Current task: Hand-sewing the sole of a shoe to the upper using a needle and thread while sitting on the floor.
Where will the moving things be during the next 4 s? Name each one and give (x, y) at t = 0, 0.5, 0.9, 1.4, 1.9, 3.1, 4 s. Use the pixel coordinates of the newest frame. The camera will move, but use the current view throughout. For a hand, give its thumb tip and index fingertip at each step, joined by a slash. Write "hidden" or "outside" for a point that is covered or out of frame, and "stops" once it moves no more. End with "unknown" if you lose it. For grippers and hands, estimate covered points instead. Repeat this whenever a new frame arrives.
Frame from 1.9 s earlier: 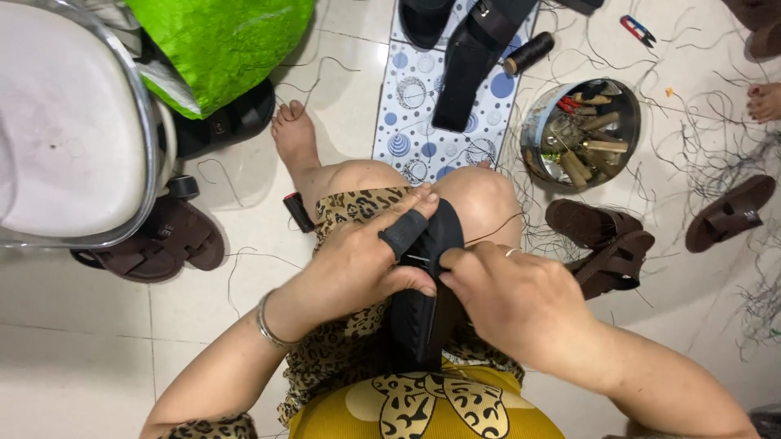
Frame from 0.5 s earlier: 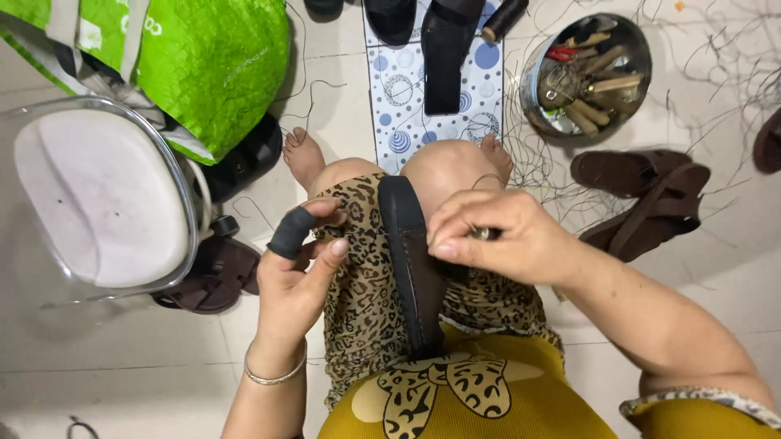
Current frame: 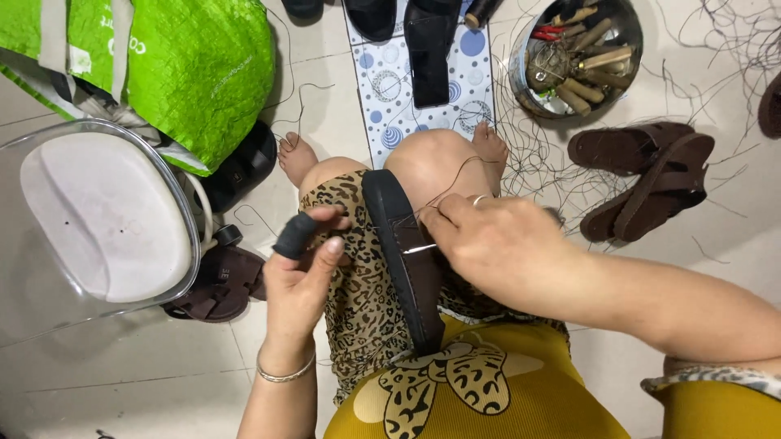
wooden-handled sewing awl: (442, 245) (665, 128) (469, 227) (637, 123) hidden (462, 231) (429, 238)
length of dark sewing thread: (458, 177) (449, 209) (440, 200) (440, 227) (407, 207) (444, 201) (374, 252)
left hand: (338, 239)/(333, 212) (391, 292)/(360, 311) (391, 292)/(354, 309) (354, 283)/(371, 294) (255, 69)/(301, 96) (403, 288)/(381, 196) (362, 272)/(366, 258)
right hand: (446, 223)/(446, 228) (624, 115)/(628, 99) (464, 227)/(441, 223) (597, 121)/(596, 94) (452, 248)/(447, 268) (486, 259)/(423, 234) (435, 249)/(424, 218)

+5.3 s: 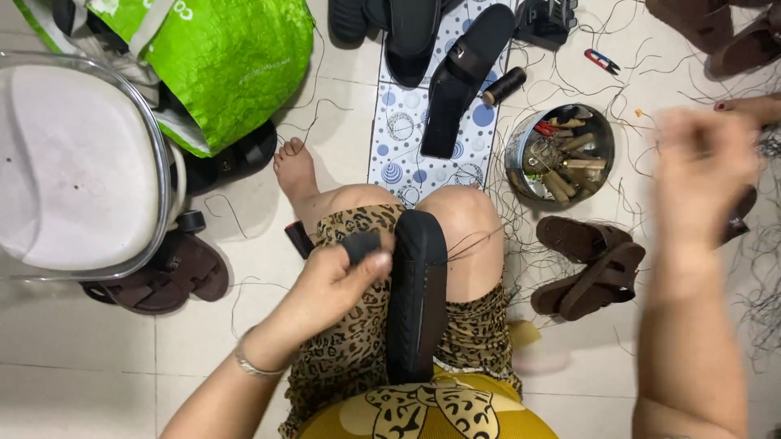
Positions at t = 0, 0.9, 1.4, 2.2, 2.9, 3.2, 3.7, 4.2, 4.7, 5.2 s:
wooden-handled sewing awl: (698, 144) hidden hidden (432, 268) (465, 279) (576, 299) (518, 277) (468, 328) (482, 255) (493, 283)
length of dark sewing thread: (473, 246) (448, 204) (469, 233) (475, 230) (477, 233) (466, 265) (471, 244) (467, 244) (462, 244) (465, 250)
left hand: (388, 261)/(382, 256) (308, 70)/(341, 91) (302, 185)/(296, 155) (420, 293)/(416, 208) (410, 298)/(419, 270) (374, 265)/(374, 238) (345, 246)/(338, 210) (369, 261)/(370, 231) (382, 268)/(387, 248) (389, 310)/(411, 309)
right hand: (647, 145)/(650, 136) (480, 229)/(480, 265) (507, 273)/(489, 237) (442, 276)/(451, 263) (485, 289)/(466, 257) (556, 319)/(536, 260) (481, 299)/(485, 248) (468, 330)/(475, 335) (472, 255)/(479, 241) (623, 208)/(630, 176)

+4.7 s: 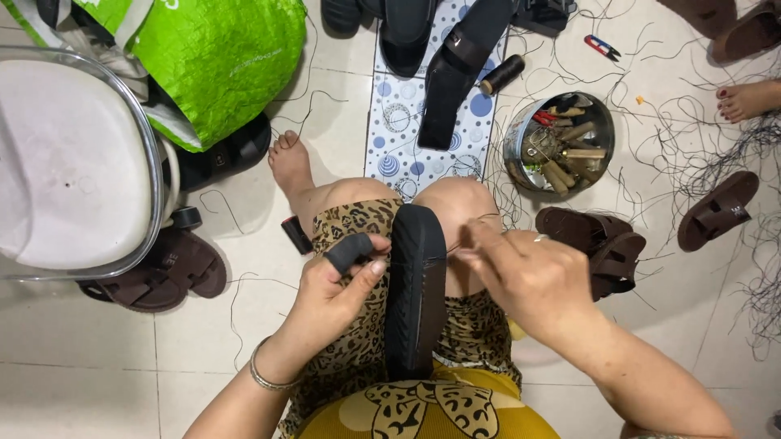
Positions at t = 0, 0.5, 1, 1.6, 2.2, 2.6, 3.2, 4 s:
black sandal with dark brown straps: (415, 290) (415, 290) (415, 290) (415, 290) (415, 290) (415, 290) (413, 279) (384, 345)
wooden-handled sewing awl: (482, 252) (493, 280) (508, 315) (580, 232) (474, 258) (466, 255) (454, 297) (497, 296)
length of dark sewing thread: (461, 241) (465, 247) (363, 183) (459, 248) (455, 229) (456, 217) (479, 211) hidden
left hand: (381, 268)/(385, 247) (387, 309)/(410, 309) (290, 61)/(339, 62) (248, 139)/(243, 150) (404, 284)/(411, 251) (397, 228)/(377, 245) (416, 374)/(385, 274) (314, 379)/(342, 335)
right hand: (472, 252)/(478, 238) (626, 201)/(632, 168) (463, 320)/(454, 322) (554, 219)/(550, 204) (445, 251)/(442, 250) (468, 219)/(459, 241) (430, 297)/(427, 256) (460, 283)/(465, 258)

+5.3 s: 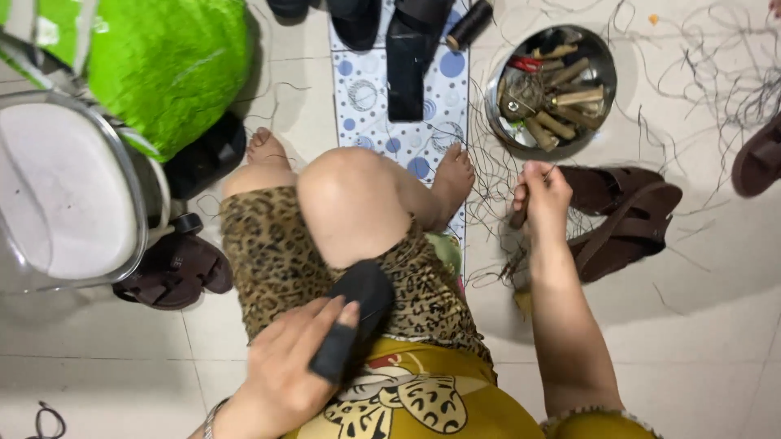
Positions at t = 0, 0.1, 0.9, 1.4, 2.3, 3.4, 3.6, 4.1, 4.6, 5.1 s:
black sandal with dark brown straps: (354, 317) (342, 305) (275, 318) (298, 343) (277, 386) (229, 315) (301, 275) (338, 268) (341, 263) (294, 294)
wooden-handled sewing awl: (522, 210) (541, 217) (533, 225) (541, 275) (455, 323) (480, 284) (452, 271) (428, 250) (431, 258) (380, 201)
red thread snips: (511, 267) (511, 267) (501, 234) (514, 256) (355, 397) (395, 351) (359, 360) (347, 296) (354, 284) (215, 249)
length of dark sewing thread: hidden hidden hidden hidden hidden hidden hidden (313, 198) (326, 207) (295, 197)
left hand: (342, 326)/(345, 299) (303, 307)/(307, 289) (300, 310)/(308, 275) (415, 293)/(390, 295) (387, 308)/(386, 319) (261, 316)/(213, 277) (344, 275)/(267, 228) (309, 207)/(301, 195) (318, 223)/(311, 255) (272, 207)/(272, 239)
right hand: (527, 170)/(524, 172) (531, 203)/(529, 206) (521, 223)/(523, 225) (539, 245)/(538, 225) (416, 326)/(416, 303) (443, 273)/(439, 255) (417, 259)/(407, 231) (396, 246)/(387, 228) (395, 252)/(388, 236) (360, 192)/(356, 160)

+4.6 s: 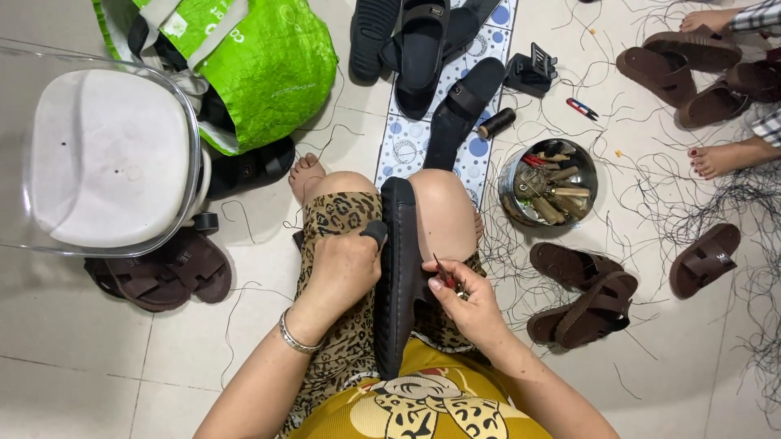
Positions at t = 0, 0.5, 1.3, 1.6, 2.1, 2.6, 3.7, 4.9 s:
black sandal with dark brown straps: (398, 276) (366, 279) (390, 257) (371, 254) (379, 244) (376, 249) (403, 59) outside
wooden-handled sewing awl: (461, 291) (441, 233) (500, 258) (511, 298) (431, 343) (428, 340) (465, 155) (501, 249)
red thread snips: (445, 276) (421, 209) (481, 211) (504, 249) (419, 315) (415, 320) hidden hidden
length of dark sewing thread: (383, 232) (386, 211) hidden hidden hidden hidden hidden hidden
left hand: (373, 243)/(363, 268) (375, 211)/(362, 238) (414, 335)/(395, 272) (338, 292)/(346, 235) (386, 297)/(385, 265) (380, 292)/(388, 273) (317, 275)/(323, 246) (247, 189)/(241, 200)
right hand: (433, 281)/(427, 268) (425, 223)/(432, 198) (486, 211)/(478, 202) (510, 253)/(492, 240) (395, 335)/(415, 282) (394, 334)/(415, 289) (453, 112)/(460, 90) (498, 252)/(507, 250)

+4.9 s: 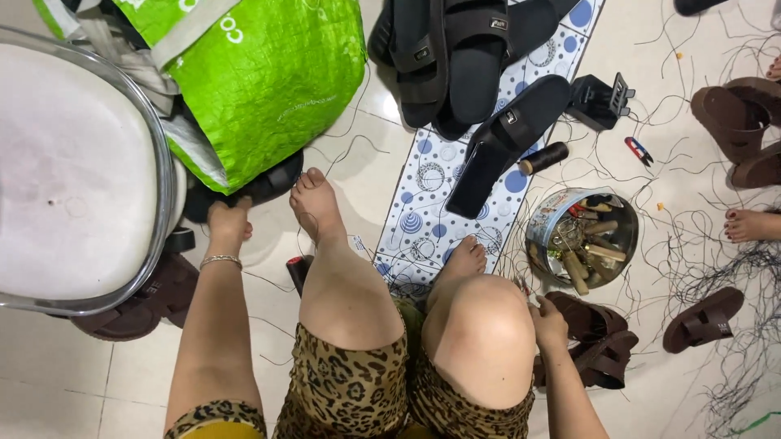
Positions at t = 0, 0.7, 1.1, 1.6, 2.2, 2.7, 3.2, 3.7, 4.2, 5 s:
black sandal with dark brown straps: (244, 185) outside (555, 365) outside outside outside outside outside outside outside
wooden-handled sewing awl: (532, 299) outside outside outside outside outside outside outside outside outside
left hand: (245, 200)/(236, 211) outside outside outside outside outside/(333, 409) outside outside outside outside
right hand: (529, 304)/(537, 298) outside/(683, 404) outside/(668, 417) outside/(503, 434) outside outside outside outside outside outside

